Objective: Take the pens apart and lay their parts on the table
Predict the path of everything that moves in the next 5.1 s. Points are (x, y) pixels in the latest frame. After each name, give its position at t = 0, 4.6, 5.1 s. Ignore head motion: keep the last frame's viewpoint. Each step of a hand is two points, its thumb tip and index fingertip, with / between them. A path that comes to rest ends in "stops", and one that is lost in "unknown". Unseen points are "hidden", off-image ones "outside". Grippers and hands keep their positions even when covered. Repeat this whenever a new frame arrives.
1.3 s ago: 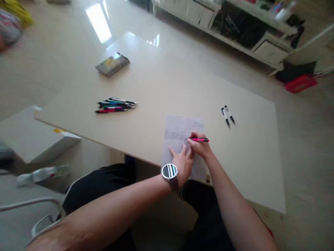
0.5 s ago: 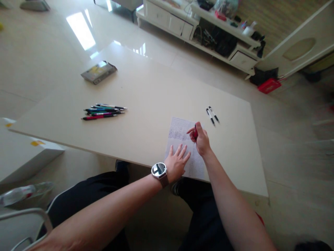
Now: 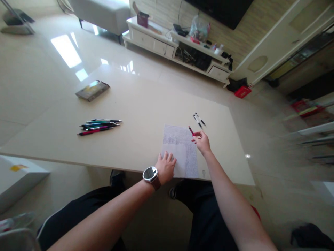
pink pen with black grip: (194, 133) (195, 125) (195, 125)
pink pen barrel: (92, 131) (164, 150) (169, 138)
right hand: (193, 136)/(194, 134) (156, 145)/(159, 143) (171, 138)/(171, 143)

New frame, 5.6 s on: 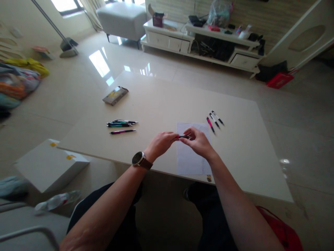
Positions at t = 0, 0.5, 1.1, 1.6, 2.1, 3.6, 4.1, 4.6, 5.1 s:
pink pen barrel: (180, 137) (177, 135) (177, 134) (177, 132) (176, 131) (164, 130) (161, 138) (162, 140) (164, 137)
thin ink refill: hidden hidden hidden hidden hidden (175, 129) (167, 135) (165, 136) (167, 138)
scribbled sheet of paper: (193, 150) (193, 150) (193, 150) (193, 150) (193, 150) (193, 150) (193, 150) (195, 148) (205, 150)
left hand: (180, 139)/(178, 141) (177, 137)/(178, 137) (177, 136)/(178, 136) (177, 135)/(177, 135) (176, 134)/(176, 134) (167, 131)/(167, 131) (163, 140)/(162, 143) (162, 143)/(161, 143) (166, 140)/(165, 141)
right hand: (182, 137)/(184, 138) (183, 135)/(186, 138) (183, 132)/(186, 135) (183, 132)/(186, 133) (185, 132)/(187, 130) (182, 123)/(183, 128) (172, 128)/(174, 133) (175, 138)/(179, 134) (185, 136)/(184, 136)

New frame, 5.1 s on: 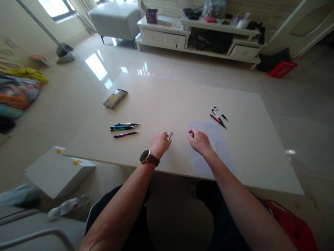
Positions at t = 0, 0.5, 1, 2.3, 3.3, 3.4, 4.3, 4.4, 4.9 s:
black pen grip section: (190, 133) (187, 133) (195, 146) (204, 144) (190, 142) (191, 142) (179, 135) (179, 135) (181, 137)
right hand: (188, 134)/(188, 135) (185, 135)/(183, 135) (194, 154)/(194, 152) (202, 148)/(202, 150) (188, 143)/(185, 142) (185, 141)/(185, 141) (182, 131)/(184, 140) (182, 132)/(184, 141) (183, 130)/(190, 139)

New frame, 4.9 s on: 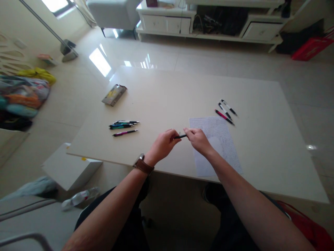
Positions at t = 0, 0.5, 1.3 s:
left hand: (181, 139)/(178, 141) (182, 137)/(179, 146) (176, 133)/(178, 140)
right hand: (183, 128)/(191, 139) (185, 126)/(195, 139) (181, 132)/(183, 133)

